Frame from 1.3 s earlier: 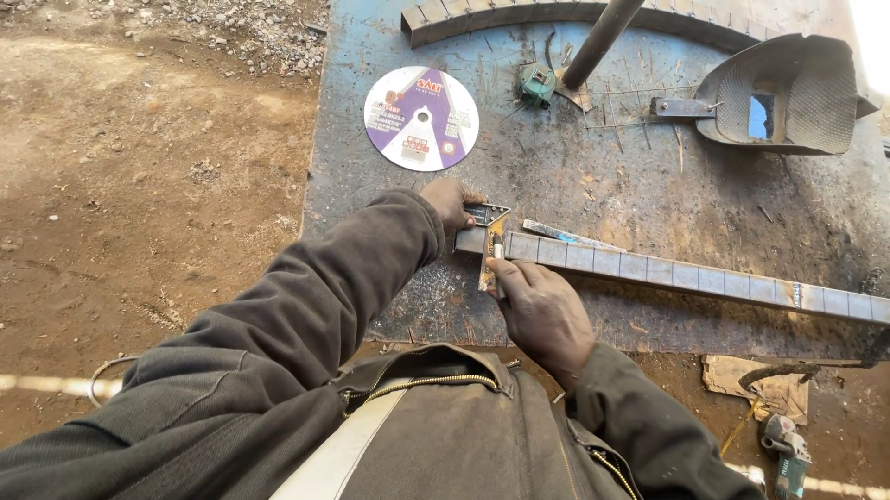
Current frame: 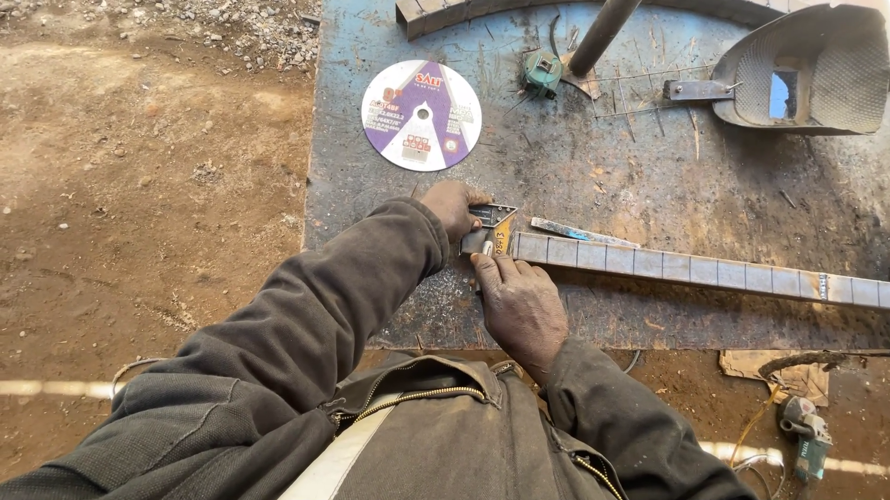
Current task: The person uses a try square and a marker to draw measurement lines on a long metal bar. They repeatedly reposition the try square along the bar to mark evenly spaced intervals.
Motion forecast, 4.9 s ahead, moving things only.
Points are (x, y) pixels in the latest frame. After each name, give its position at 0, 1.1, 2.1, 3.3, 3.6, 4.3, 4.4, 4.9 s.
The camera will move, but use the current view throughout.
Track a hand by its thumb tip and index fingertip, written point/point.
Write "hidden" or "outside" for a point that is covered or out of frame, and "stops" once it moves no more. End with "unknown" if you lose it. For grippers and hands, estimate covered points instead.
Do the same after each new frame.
try square with yellow blade: (498, 229) (499, 234) (440, 252) (521, 245) (521, 247) (517, 229) (522, 238) (522, 248)
black and white marker: (487, 254) (503, 290) (574, 295) (758, 444) (762, 480) (632, 428) (639, 438) (615, 409)
left hand: (477, 232)/(491, 209) (477, 232)/(489, 210) (428, 265)/(421, 233) (532, 237)/(545, 229) (525, 276)/(510, 249) (517, 202)/(509, 188) (511, 215)/(505, 198) (529, 233)/(542, 221)
right hand: (482, 283)/(478, 263) (495, 311)/(493, 286) (569, 301)/(578, 285) (741, 453)/(751, 427) (749, 485)/(758, 462) (617, 430)/(630, 413) (624, 441)/(635, 423) (598, 419)/(605, 396)

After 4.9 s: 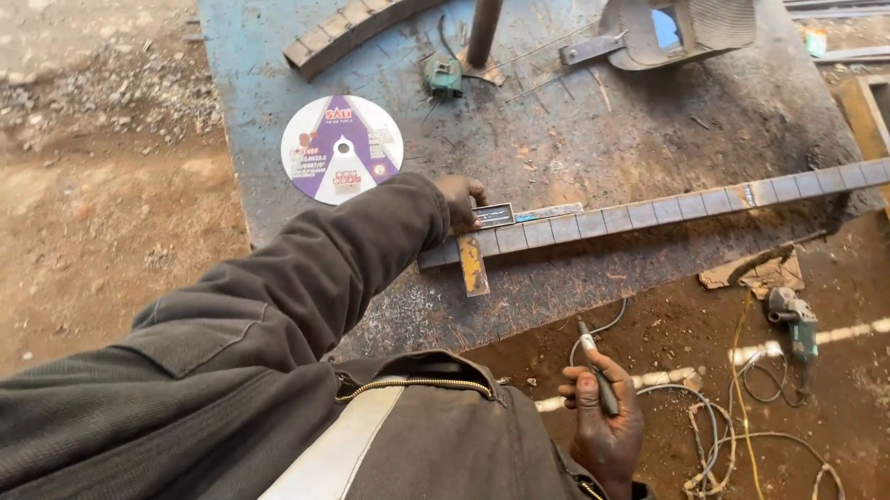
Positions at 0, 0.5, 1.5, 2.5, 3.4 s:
try square with yellow blade: (476, 244) (461, 240) (457, 240) (462, 238) hidden
black and white marker: (597, 367) (500, 308) (455, 276) (434, 262) (569, 333)
left hand: (476, 229)/(487, 214) (465, 225)/(485, 207) (463, 230)/(483, 207) (465, 234)/(486, 210) (324, 238)/(319, 226)
right hand: (584, 381)/(585, 357) (494, 324)/(494, 294) (444, 284)/(444, 258) (425, 285)/(428, 257) (567, 342)/(573, 320)

